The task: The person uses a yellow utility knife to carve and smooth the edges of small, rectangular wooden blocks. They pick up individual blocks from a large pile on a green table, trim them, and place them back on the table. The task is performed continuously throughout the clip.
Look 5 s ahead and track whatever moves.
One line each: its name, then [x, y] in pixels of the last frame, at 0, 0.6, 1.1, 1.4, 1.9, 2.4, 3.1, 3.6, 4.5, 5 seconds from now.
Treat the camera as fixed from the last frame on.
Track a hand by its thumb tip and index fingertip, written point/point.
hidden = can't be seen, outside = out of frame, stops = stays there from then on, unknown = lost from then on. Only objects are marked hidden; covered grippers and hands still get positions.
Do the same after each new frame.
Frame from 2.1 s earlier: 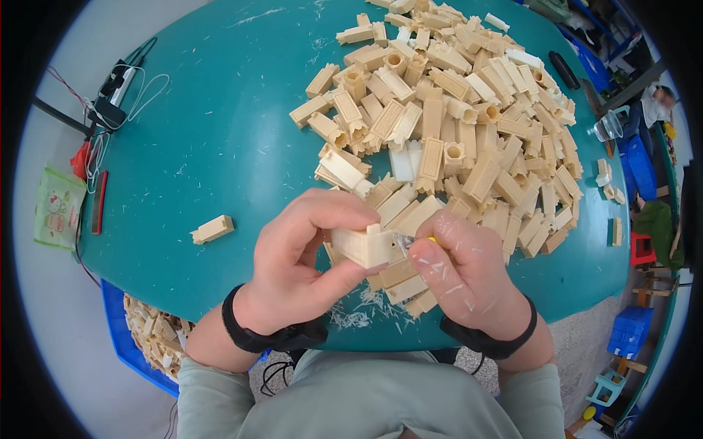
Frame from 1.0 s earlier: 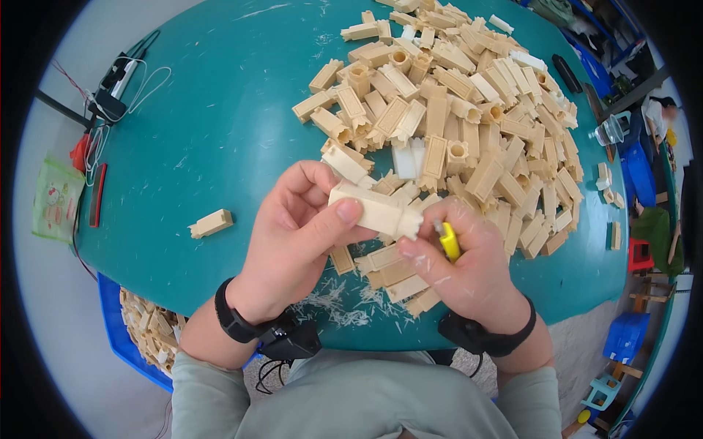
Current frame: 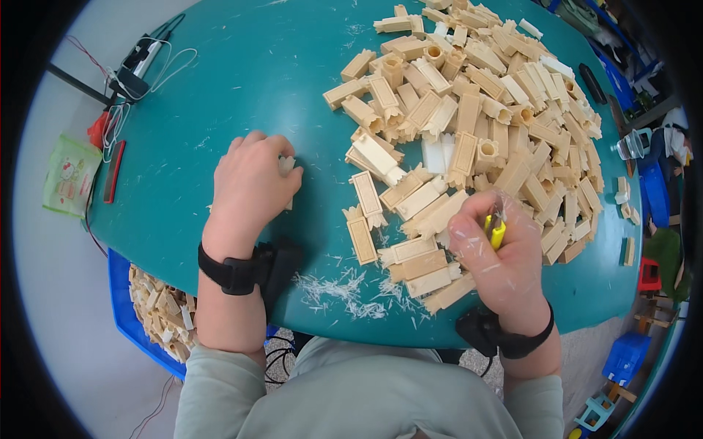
yellow utility knife: [495, 228] [493, 232] [481, 247] [493, 240] [471, 253] [449, 255] [454, 250] [506, 235] [452, 254] [453, 251]
cream rectangular block: [378, 157] [418, 209] [419, 230] [429, 219] [435, 196] [432, 194] [430, 196] [441, 202] [380, 224] [384, 232]
left hand: [287, 168]/[287, 148] [409, 232]/[415, 163] [399, 253]/[399, 194] [400, 244]/[392, 203] [396, 242]/[396, 221] [400, 251]/[397, 232] [395, 248]/[393, 233] [392, 218]/[390, 183] [399, 251]/[375, 202] [401, 255]/[382, 210]
right hand: [448, 226]/[460, 225] [443, 232]/[458, 228] [428, 260]/[443, 232] [434, 253]/[455, 214] [440, 269]/[455, 249] [415, 269]/[438, 249] [421, 261]/[444, 244] [461, 227]/[471, 198] [417, 269]/[439, 251] [416, 263]/[443, 247]

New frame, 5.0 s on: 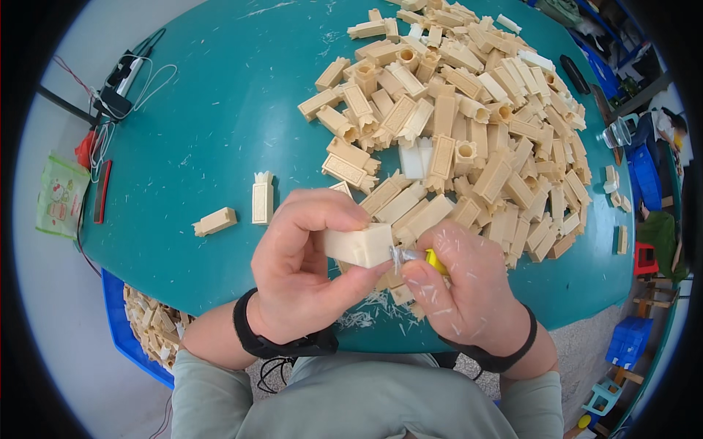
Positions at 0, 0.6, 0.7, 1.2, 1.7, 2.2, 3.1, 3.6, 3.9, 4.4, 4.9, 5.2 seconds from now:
yellow utility knife: [433, 258] [456, 244] [449, 258] [444, 257] [441, 262] [454, 220] [438, 261] [455, 231] [436, 244] [445, 231] [455, 249] [455, 246]
cream rectangular block: [358, 245] [373, 263] [369, 262] [370, 263] [367, 263] [385, 269] [372, 256] [375, 256] [370, 246] [383, 266] [336, 221] [383, 228]
left hand: [380, 265]/[356, 223] [389, 291]/[380, 239] [387, 289]/[374, 237] [383, 289]/[379, 241] [382, 285]/[377, 238] [391, 299]/[396, 245] [387, 280]/[379, 234] [376, 287]/[393, 216] [381, 266]/[371, 225] [383, 273]/[378, 257] [369, 241]/[345, 192] [363, 233]/[354, 187]
right hand: [395, 273]/[424, 255] [432, 259]/[444, 253] [419, 279]/[439, 263] [408, 271]/[440, 257] [405, 276]/[438, 261] [436, 229]/[442, 239] [405, 282]/[434, 261] [434, 239]/[447, 241] [425, 249]/[434, 254] [420, 234]/[436, 237] [406, 268]/[428, 251] [408, 256]/[432, 241]

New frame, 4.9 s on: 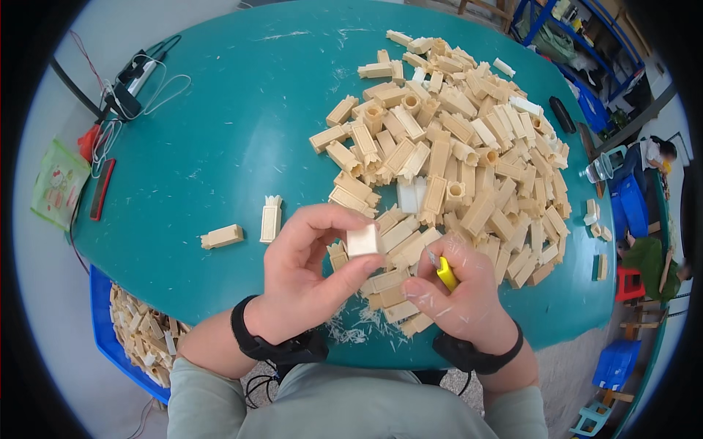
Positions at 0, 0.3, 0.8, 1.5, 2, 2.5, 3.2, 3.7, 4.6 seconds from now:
yellow utility knife: [445, 272] [445, 270] [455, 277] [463, 264] [413, 254] [430, 248] [461, 263] [447, 269] [468, 263]
cream rectangular block: [362, 241] [393, 250] [409, 279] [304, 186] [219, 218] stops
tan rectangular block: [337, 256] [337, 256] [337, 256] [337, 256] [368, 272] [351, 281] [417, 257] [419, 252] [417, 258]
left hand: [376, 262]/[360, 221] [370, 255]/[365, 217] [393, 297]/[413, 233] [315, 197]/[311, 184] [335, 297]/[341, 255] [339, 263]/[323, 244] [385, 277]/[383, 236] [378, 276]/[374, 235] [374, 273]/[381, 255]
right hand: [404, 286]/[422, 274] [406, 277]/[425, 266] [410, 287]/[427, 273] [423, 264]/[440, 266] [393, 253]/[404, 241] [410, 251]/[416, 245] [416, 278]/[431, 257] [412, 283]/[408, 264] [449, 246]/[426, 246]

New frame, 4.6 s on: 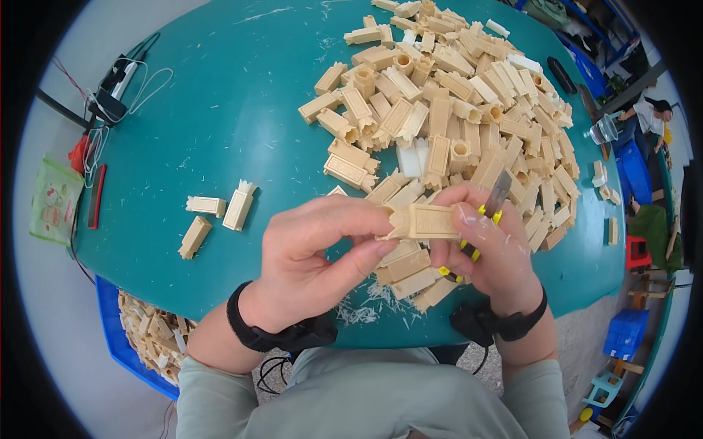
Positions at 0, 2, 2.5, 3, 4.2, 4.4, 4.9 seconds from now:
yellow utility knife: [481, 227] [484, 226] [451, 237] [441, 249] [438, 260] stops
tan rectangular block: [425, 222] [428, 197] [375, 217] [377, 221] [392, 231] stops
left hand: [377, 245]/[383, 224] [391, 236]/[382, 193] [389, 253]/[372, 201] [386, 254]/[357, 212] [384, 272]/[359, 226] stops
right hand: [459, 209]/[433, 211] [432, 230]/[447, 203] [425, 256]/[437, 235] [409, 266]/[431, 247] [406, 277]/[433, 256] stops

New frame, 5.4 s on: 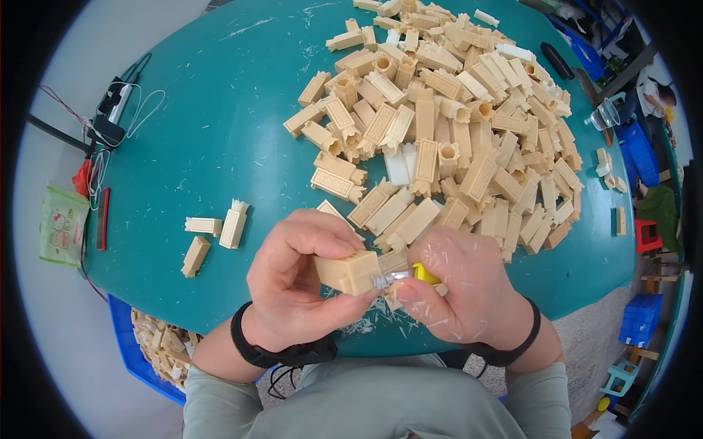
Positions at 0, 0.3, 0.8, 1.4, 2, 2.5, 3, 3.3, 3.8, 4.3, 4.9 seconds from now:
yellow utility knife: [423, 273] [429, 246] [427, 274] [437, 258] [428, 253] [431, 231] [418, 259] [425, 239] [431, 252] [428, 253] [437, 200]
tan rectangular block: [348, 272] [373, 310] [350, 281] [346, 280] [345, 264] [332, 259] [346, 257] [352, 270] [351, 250] [359, 246] [370, 275]
left hand: [369, 296]/[343, 254] [388, 327]/[371, 298] [373, 306]/[357, 259] [371, 303]/[353, 259] [373, 291]/[360, 247] [381, 280]/[351, 236] [361, 245]/[342, 231] [368, 257]/[347, 247] [367, 279]/[356, 215] [368, 278]/[362, 225] [376, 301]/[367, 253]
right hand: [388, 291]/[421, 267] [398, 261]/[426, 249] [396, 295]/[427, 274] [406, 280]/[427, 265] [397, 265]/[427, 244] [405, 247]/[426, 242] [383, 278]/[414, 262] [394, 256]/[420, 246] [405, 270]/[426, 257] [396, 276]/[425, 251] [421, 210]/[439, 213]

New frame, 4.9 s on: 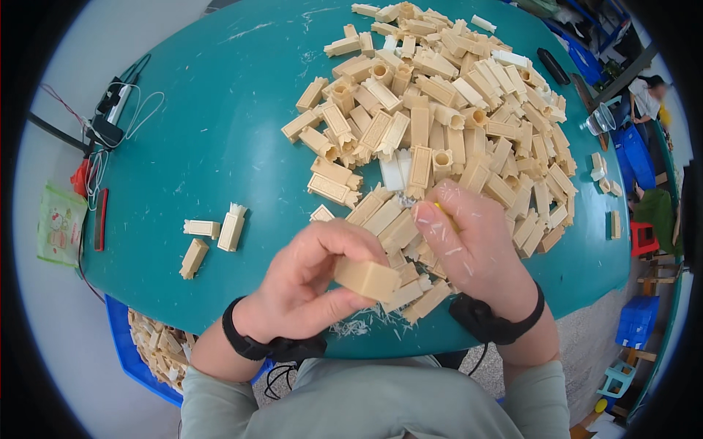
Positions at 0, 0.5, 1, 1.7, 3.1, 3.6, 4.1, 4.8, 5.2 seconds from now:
yellow utility knife: [433, 206] [436, 247] [452, 244] [452, 244] [455, 229] [433, 251] [443, 250] [455, 242] [424, 267]
tan rectangular block: [367, 278] [352, 227] [371, 259] [376, 273] [258, 203] stops
beige rectangular block: [322, 215] [322, 215] [322, 215] [322, 215] [366, 257] [372, 265] [379, 242] [391, 235] [382, 218]
left hand: [373, 303]/[364, 257] [347, 239]/[326, 187] [371, 272]/[379, 203] [363, 270]/[392, 216] [359, 277]/[366, 228] [367, 287]/[375, 212] [358, 263]/[350, 215] [361, 269]/[362, 243] [363, 270]/[357, 253]
right hand: [416, 217]/[434, 219] [394, 264]/[405, 241] [414, 259]/[406, 237] [401, 263]/[411, 237] [413, 243]/[418, 228] [389, 281]/[404, 247] [389, 274]/[406, 237] [396, 261]/[414, 216] [389, 287]/[412, 260]

